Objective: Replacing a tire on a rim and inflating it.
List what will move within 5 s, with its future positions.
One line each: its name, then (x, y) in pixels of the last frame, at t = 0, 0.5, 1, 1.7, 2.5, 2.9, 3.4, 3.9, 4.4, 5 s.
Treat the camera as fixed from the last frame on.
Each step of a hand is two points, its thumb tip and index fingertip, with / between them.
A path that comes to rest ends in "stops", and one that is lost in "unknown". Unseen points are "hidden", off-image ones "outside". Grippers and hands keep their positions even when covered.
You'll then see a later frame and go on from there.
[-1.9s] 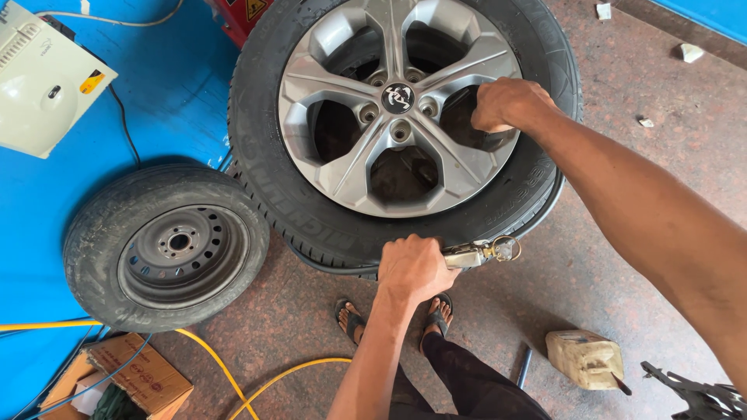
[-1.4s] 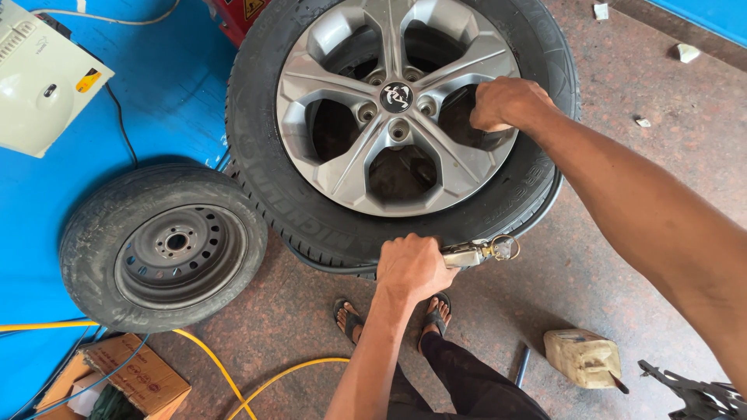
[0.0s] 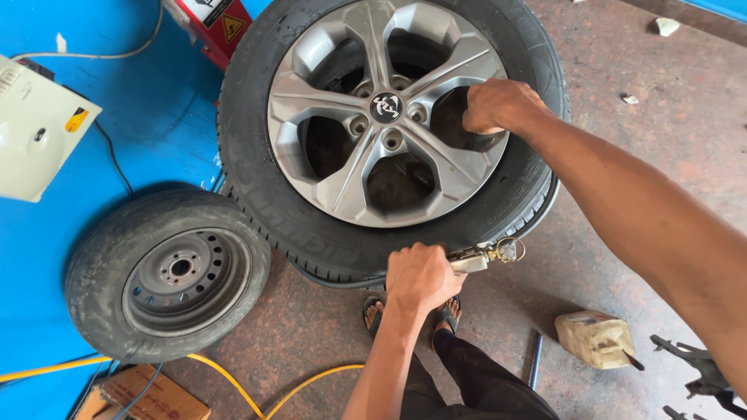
metal tire inflator with black hose: (475, 259) (479, 261) (463, 263) stops
left hand: (461, 274)/(443, 266) (465, 277)/(446, 269) (453, 282)/(431, 271) (447, 276)/(427, 271) stops
right hand: (478, 118)/(485, 111) (473, 119)/(487, 119) (473, 117)/(489, 116) (469, 116)/(485, 115) stops

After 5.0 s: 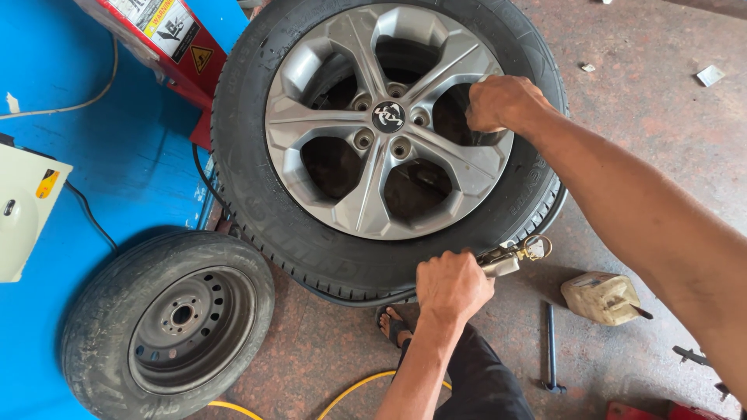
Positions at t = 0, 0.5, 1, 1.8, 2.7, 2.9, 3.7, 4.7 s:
metal tire inflator with black hose: (502, 260) (502, 261) (503, 261) (503, 260) (501, 265) (499, 266) (483, 263) (464, 269)
left hand: (487, 274)/(468, 273) (488, 275)/(468, 273) (489, 273)/(469, 273) (491, 273)/(470, 272) (497, 278)/(472, 273) (500, 275)/(469, 273) (480, 280)/(452, 275) (453, 284)/(431, 280)
right hand: (471, 115)/(487, 111) (473, 115)/(488, 113) (474, 114)/(488, 111) (474, 114)/(487, 111) (487, 124)/(482, 120) (490, 125)/(482, 122) (474, 116)/(481, 119) (459, 121)/(471, 118)

